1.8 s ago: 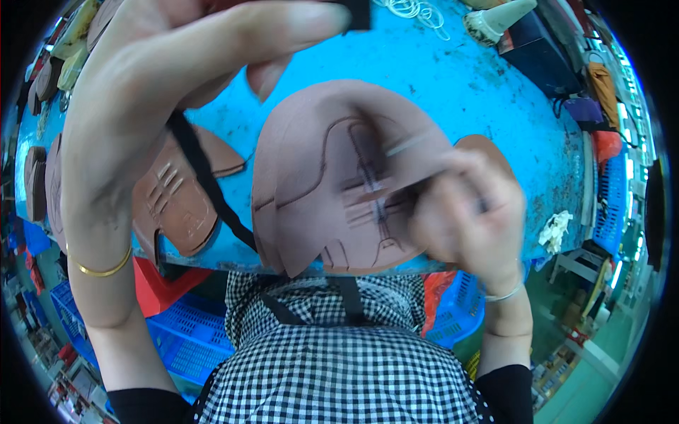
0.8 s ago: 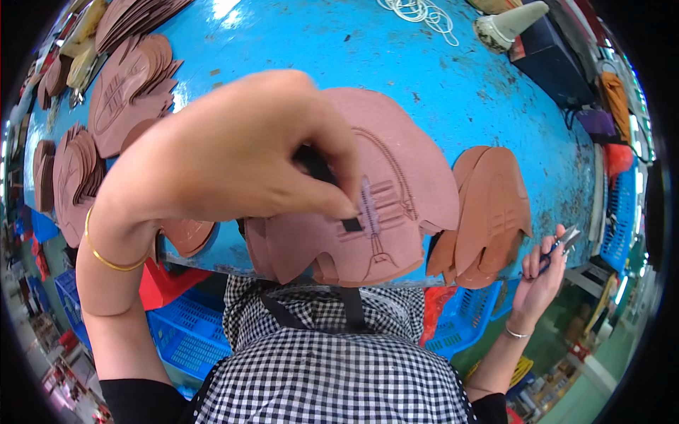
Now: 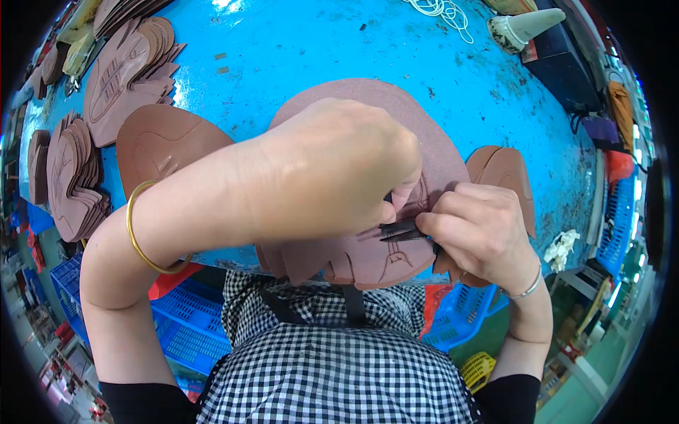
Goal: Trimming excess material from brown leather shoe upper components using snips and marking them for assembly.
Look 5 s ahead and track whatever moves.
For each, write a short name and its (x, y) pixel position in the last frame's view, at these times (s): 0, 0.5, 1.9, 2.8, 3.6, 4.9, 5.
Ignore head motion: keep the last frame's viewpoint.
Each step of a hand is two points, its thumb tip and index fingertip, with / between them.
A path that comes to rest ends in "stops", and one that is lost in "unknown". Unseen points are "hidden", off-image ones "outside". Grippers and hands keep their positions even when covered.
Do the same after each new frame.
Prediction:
blue-handled thread snips: (412, 228) (426, 196) hidden (535, 208) (459, 211) (418, 176) (412, 175)
long black tape: (388, 207) (380, 174) (299, 148) (349, 175) (368, 194) (358, 156) (355, 154)
brown leather shoe upper: (382, 191) (382, 191) (525, 213) (467, 268) stops
left hand: (370, 202)/(369, 188) (356, 170)/(347, 155) (324, 158)/(333, 143) (345, 201)/(347, 193) (352, 203)/(350, 187) (324, 167)/(328, 153) (328, 165)/(331, 149)
right hand: (438, 232)/(441, 225) (428, 208)/(439, 189) (538, 242)/(524, 200) (538, 210)/(534, 196) (445, 211)/(452, 204) (407, 191)/(431, 169) (404, 187)/(428, 166)

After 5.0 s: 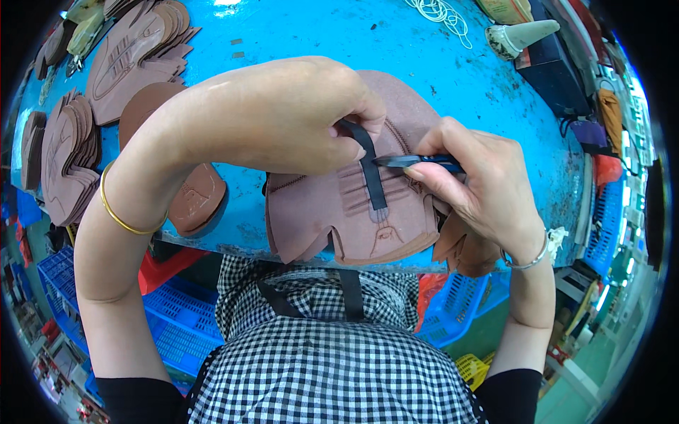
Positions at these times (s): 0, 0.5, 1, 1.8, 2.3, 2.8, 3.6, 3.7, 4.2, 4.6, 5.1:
blue-handled thread snips: (420, 162) (413, 184) (492, 188) (551, 193) (524, 146) (518, 177) (469, 203) (423, 210) (412, 177) (418, 159) (343, 222)
long black tape: (363, 144) (368, 88) (215, 167) (307, 251) (307, 251) (343, 223) (387, 186) (387, 188) (379, 154) (376, 148) (265, 135)
brown leather shoe upper: (363, 175) (363, 175) (480, 118) (485, 203) (482, 201) (505, 156) stops
left hand: (343, 148)/(346, 134) (358, 117)/(363, 105) outside/(291, 8) (445, 296)/(446, 289) (433, 280)/(438, 271) (321, 338)/(305, 306) (380, 184)/(378, 174) (378, 180)/(378, 166) (362, 143)/(362, 133) (359, 147)/(371, 132) (385, 62)/(372, 62)
right hand: (413, 173)/(435, 155) (408, 193)/(416, 163) (515, 166)/(501, 142) (541, 185)/(544, 170) (516, 158)/(516, 134) (517, 181)/(520, 160) (468, 188)/(476, 173) (443, 218)/(448, 206) (431, 189)/(441, 175) (414, 179)/(430, 150) (384, 214)/(382, 182)

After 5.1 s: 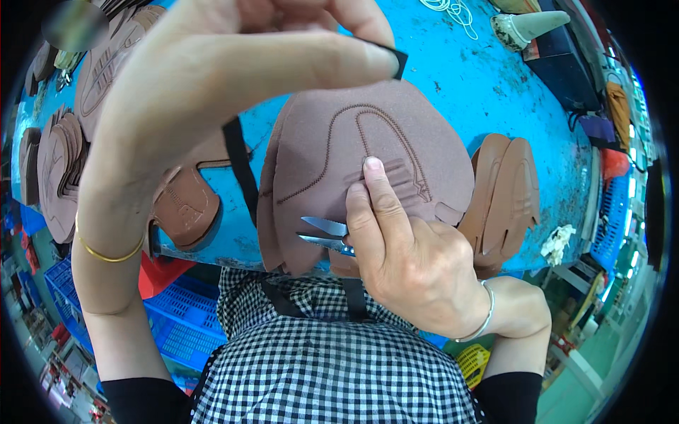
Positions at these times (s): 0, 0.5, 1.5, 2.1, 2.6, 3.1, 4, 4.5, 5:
blue-handled thread snips: (333, 236) (375, 235) (459, 229) (389, 188) (403, 162) (319, 213) (532, 244) (574, 250) (541, 139)
long black tape: (239, 159) (340, 118) (355, 190) (352, 162) (348, 133) (179, 208) (349, 113) (334, 268) (334, 268)
brown leather shoe upper: (366, 175) (508, 187) (507, 178) (507, 178) (507, 178) (507, 178) hidden hidden hidden
brown leather shoe upper: hidden (357, 182) (357, 182) (357, 182) (357, 182) (357, 182) (492, 198) (509, 212) (502, 209)
left hand: (366, 64)/(353, 65) (353, 114)/(322, 95) (346, 195)/(349, 185) (340, 154)/(331, 138) (328, 150)/(333, 133) outside/(353, 27) (386, 130)/(310, 109) (429, 300)/(437, 293) (433, 285)/(429, 278)
right hand: (377, 225)/(372, 193) (554, 229)/(541, 183) (448, 234)/(458, 222) (414, 198)/(417, 188) (404, 177)/(419, 156) (370, 205)/(363, 181) (531, 231)/(520, 190) (568, 235)/(566, 227) (533, 158)/(535, 134)

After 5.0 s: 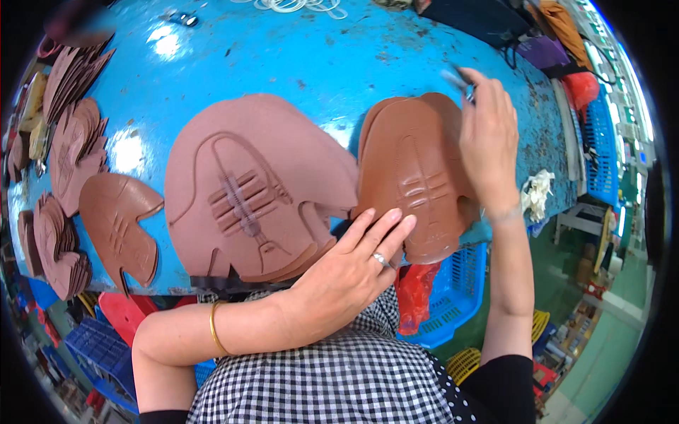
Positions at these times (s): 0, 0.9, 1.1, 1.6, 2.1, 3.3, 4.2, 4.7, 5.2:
blue-handled thread snips: (465, 87) (179, 241) (146, 269) (198, 303) (191, 370) hidden (184, 298) hidden hidden
long black tape: (217, 283) (191, 346) (184, 333) hidden hidden hidden hidden hidden hidden
brown leather shoe upper: (419, 180) (409, 158) stops
brown leather shoe upper: (119, 225) (111, 236) (103, 243) (101, 273) (115, 319) (136, 335) (139, 333) (339, 294) (416, 222)
brown leather shoe upper: hidden hidden hidden (130, 277) (104, 242) hidden hidden (114, 309) (120, 291)
left hand: (378, 282)/(373, 275) (220, 340)/(214, 336) (205, 332)/(207, 314) (113, 336)/(118, 289) (94, 307)/(103, 275) (118, 302)/(132, 280) (105, 317)/(145, 294) (102, 312)/(124, 307) (102, 306)/(115, 279)
right hand: (465, 111)/(455, 84) (165, 263)/(140, 247) (146, 253)/(127, 244) (189, 313)/(189, 273) (182, 335)/(169, 331) (174, 292)/(175, 287) (188, 314)/(195, 300) (399, 312)/(366, 207) (537, 161)/(471, 113)

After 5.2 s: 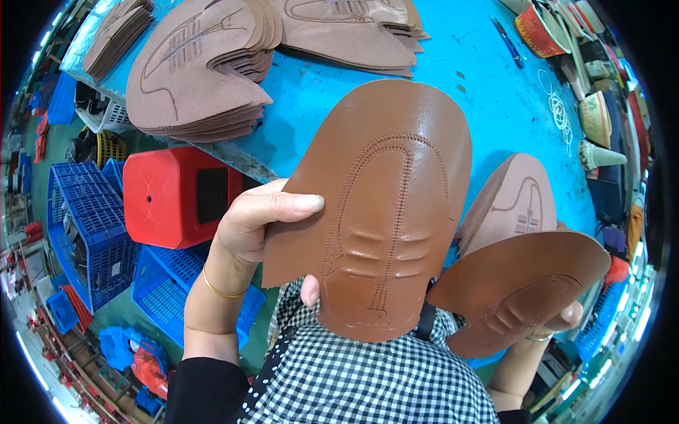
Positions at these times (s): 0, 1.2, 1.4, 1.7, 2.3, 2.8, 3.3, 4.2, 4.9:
blue-handled thread snips: hidden hidden (551, 246) (539, 246) (518, 268) (473, 367) (428, 399) (432, 403) (395, 289)
long black tape: hidden hidden hidden hidden hidden hidden hidden (358, 394) (325, 376)
brown leather shoe upper: (520, 291) (520, 302) (450, 269) (428, 262) (403, 269) hidden hidden hidden hidden
brown leather shoe upper: (382, 212) (386, 219) (370, 200) (362, 195) (373, 287) (378, 360) (404, 413) (414, 410) (383, 417)
short black tape strip: hidden hidden hidden hidden hidden (396, 358) (398, 383) (400, 404) (354, 306)
left hand: (298, 200)/(352, 184) (331, 224)/(370, 208) (331, 239)/(372, 220) (318, 251)/(372, 235) (355, 297)/(371, 262) (341, 355)/(370, 382) (376, 406)/(395, 406) outside outside
right hand: (592, 294)/(579, 252) (558, 281)/(556, 224) (529, 279)/(511, 216) (513, 273)/(487, 226) (483, 290)/(487, 282) (442, 351)/(422, 350) (420, 395)/(417, 397) (429, 398)/(418, 402) (373, 303)/(376, 302)

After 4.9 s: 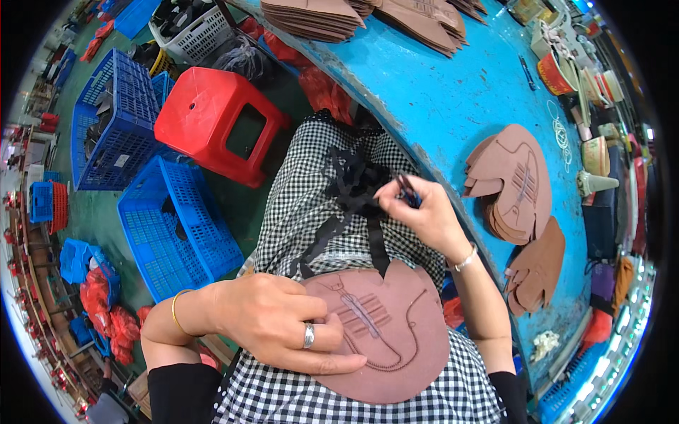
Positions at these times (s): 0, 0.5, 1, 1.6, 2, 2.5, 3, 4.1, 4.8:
blue-handled thread snips: (408, 192) (406, 156) (406, 168) (424, 175) (426, 169) (443, 217) (392, 229) (443, 157) (361, 184)
long black tape: (324, 235) hidden hidden hidden hidden hidden hidden (240, 191) (230, 216)
brown leather shoe upper: hidden (281, 203) (314, 200) (331, 186) (337, 175) (349, 208) (326, 214) (158, 154) (80, 179)
brown leather shoe upper: (371, 329) hidden hidden hidden (326, 144) (328, 144) (311, 138) (143, 134) (73, 164)
left hand: (323, 344)/(363, 359) (262, 209)/(282, 188) (289, 217)/(271, 156) (301, 207)/(292, 159) (305, 196)/(307, 159) (306, 204)/(308, 174) (311, 234)/(301, 202) (155, 183)/(154, 166) (69, 195)/(72, 181)
right hand: (385, 201)/(387, 205) (375, 177)/(375, 145) (368, 174)/(373, 143) (385, 176)/(393, 143) (390, 172)/(394, 136) (402, 199)/(399, 187) (372, 220)/(359, 198) (418, 144)/(409, 132) (353, 200)/(349, 184)

